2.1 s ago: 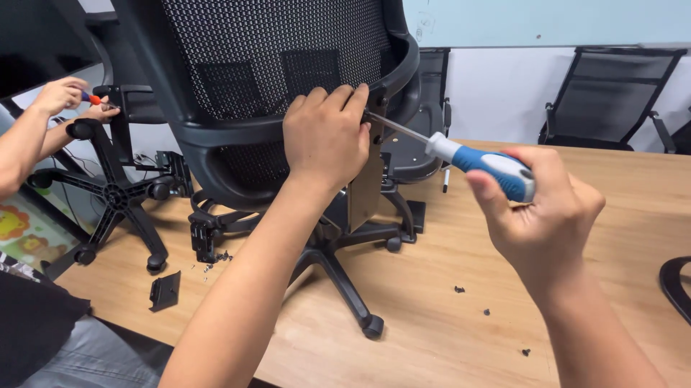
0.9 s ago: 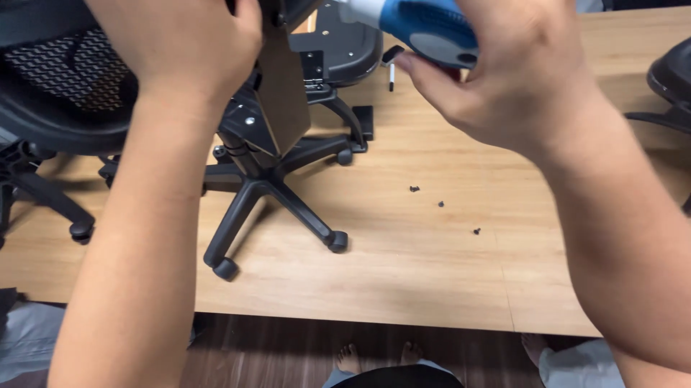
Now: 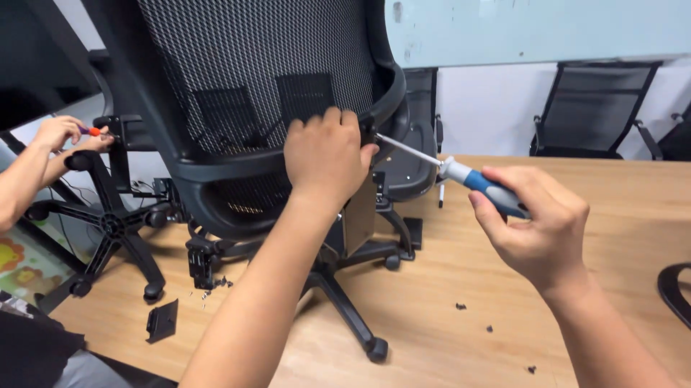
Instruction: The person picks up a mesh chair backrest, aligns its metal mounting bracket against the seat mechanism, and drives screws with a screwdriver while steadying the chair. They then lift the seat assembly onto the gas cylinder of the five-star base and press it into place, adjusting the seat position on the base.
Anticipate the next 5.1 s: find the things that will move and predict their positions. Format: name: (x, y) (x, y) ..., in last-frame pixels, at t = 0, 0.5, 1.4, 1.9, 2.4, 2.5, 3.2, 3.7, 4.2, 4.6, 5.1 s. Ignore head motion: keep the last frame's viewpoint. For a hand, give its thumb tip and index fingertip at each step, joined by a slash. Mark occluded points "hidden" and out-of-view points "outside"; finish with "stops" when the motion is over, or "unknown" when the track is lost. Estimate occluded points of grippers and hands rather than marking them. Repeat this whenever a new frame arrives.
blue and white screwdriver: (464, 176) (460, 176) (456, 174) (452, 169) (451, 166) (452, 163) (453, 161) (456, 158) (458, 152) (455, 154) (452, 153)
black mesh-back office chair without seat: (308, 178) (306, 180) (303, 184) (299, 181) (299, 184) (299, 184) (302, 181) (303, 178) (305, 168) (291, 145) (292, 150)
left hand: (371, 150)/(345, 130) (369, 150)/(345, 135) (366, 151)/(342, 139) (363, 149)/(341, 139) (364, 150)/(342, 137) (363, 150)/(342, 139) (364, 149)/(343, 137) (363, 154)/(343, 133) (329, 145)/(322, 124) (331, 149)/(326, 125) (331, 151)/(324, 126)
right hand: (478, 190)/(490, 171) (478, 193)/(487, 173) (474, 194)/(484, 174) (490, 194)/(519, 156) (483, 194)/(516, 158) (483, 190)/(508, 159) (482, 186)/(518, 149) (495, 180)/(515, 148) (490, 179)/(509, 149) (493, 178)/(506, 154) (482, 183)/(508, 142)

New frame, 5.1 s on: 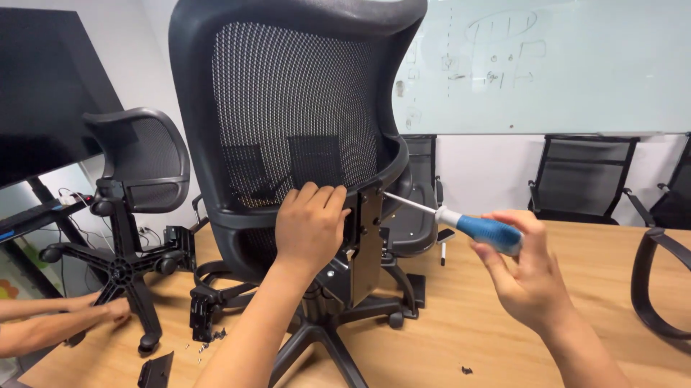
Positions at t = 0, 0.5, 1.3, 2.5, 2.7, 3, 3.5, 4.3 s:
blue and white screwdriver: (453, 219) (456, 218) (442, 262) (435, 269) (436, 270) (436, 266) (437, 269) (431, 269)
black mesh-back office chair without seat: (313, 210) (314, 212) (316, 227) stops
left hand: (347, 212)/(342, 191) (347, 212)/(343, 190) (353, 241)/(346, 184) (349, 231)/(345, 187) stops
right hand: (481, 246)/(501, 211) (482, 240)/(499, 211) (469, 279)/(485, 262) (459, 303)/(486, 278) (457, 300)/(486, 277) (457, 292)/(487, 268) (458, 293)/(492, 264) (458, 301)/(480, 269)

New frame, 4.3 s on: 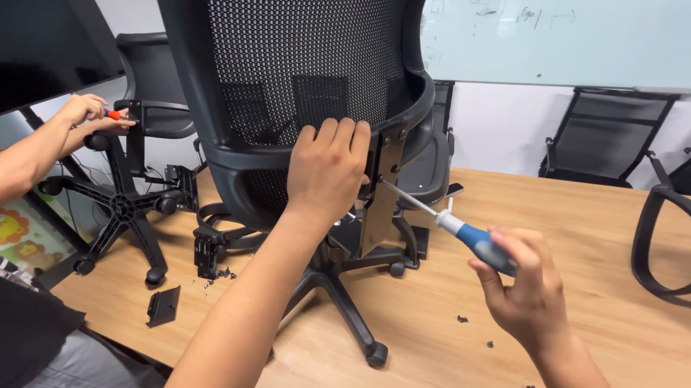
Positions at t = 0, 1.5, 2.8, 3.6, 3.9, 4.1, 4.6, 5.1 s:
blue and white screwdriver: (451, 223) (457, 221) (471, 209) stops
right hand: (477, 258)/(508, 225) (490, 238)/(504, 216) (499, 229)/(523, 216) (494, 240)/(522, 227) (493, 241)/(520, 227) (486, 246)/(514, 226) (502, 241)/(522, 214) (499, 239)/(530, 207)

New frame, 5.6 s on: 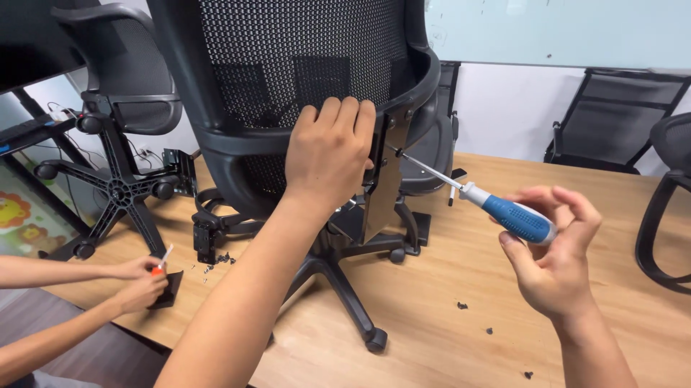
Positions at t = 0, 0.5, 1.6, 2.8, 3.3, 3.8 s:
blue and white screwdriver: (477, 196) (481, 191) (481, 189) (590, 385) hidden hidden
black mesh-back office chair without seat: (326, 156) (325, 156) (325, 156) (339, 173) (324, 165) (315, 160)
left hand: (363, 158)/(361, 105) (362, 157)/(360, 104) (363, 158)/(361, 104) (374, 174)/(386, 164) (370, 186)/(377, 164) (344, 186)/(347, 153)
right hand: (507, 229)/(548, 187) (523, 217)/(556, 176) (512, 205)/(531, 194) outside (522, 320)/(546, 307) (352, 170)/(405, 114)

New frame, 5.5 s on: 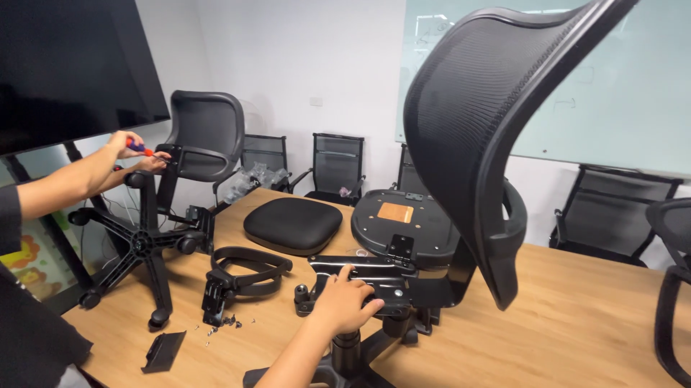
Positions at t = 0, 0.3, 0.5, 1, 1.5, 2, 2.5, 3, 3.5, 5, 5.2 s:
blue and white screwdriver: hidden hidden outside outside (483, 308) (462, 283) (429, 291) (442, 282) (426, 285) (435, 291) (461, 299)
black mesh-back office chair without seat: (448, 259) (453, 271) (418, 285) (414, 296) (403, 295) (389, 302) (397, 299) (414, 308) (421, 297) (425, 298) (428, 301)
left hand: (381, 304)/(370, 294) (407, 337)/(404, 315) (410, 331)/(409, 311) (408, 319)/(406, 305) (427, 319)/(419, 311) (412, 334)/(406, 313) (376, 273)/(379, 263) (378, 306)/(368, 298) (387, 305)/(383, 308) outside/(411, 364) outside/(419, 376)

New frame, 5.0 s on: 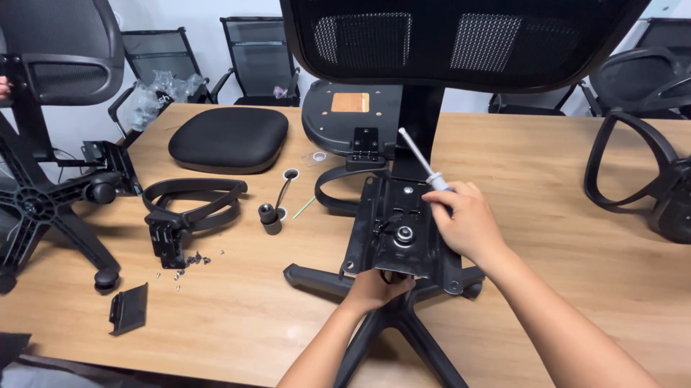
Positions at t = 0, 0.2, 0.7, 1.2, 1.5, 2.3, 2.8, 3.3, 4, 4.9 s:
blue and white screwdriver: (437, 181) (467, 183) (537, 312) (525, 317) (517, 319) (517, 319) (517, 319) (517, 319) hidden hidden
black mesh-back office chair without seat: (410, 189) (411, 191) (409, 194) (406, 193) (405, 192) (401, 183) (421, 189) (437, 196) (470, 168) (522, 149)
left hand: (412, 283)/(403, 255) (418, 287)/(413, 263) (412, 285)/(410, 264) (414, 291)/(412, 271) (403, 304)/(398, 268) (380, 316)/(370, 263) (402, 320)/(399, 289) (377, 311)/(382, 296) (421, 312)/(426, 293) unknown
right hand: (437, 204)/(430, 197) (459, 202)/(461, 167) (533, 315)/(542, 309) (511, 320)/(532, 302) (419, 278)/(418, 257) (388, 244)/(388, 236) (434, 290)/(433, 282) (447, 254)/(445, 247) (477, 224)/(477, 215) (534, 175)/(522, 183)

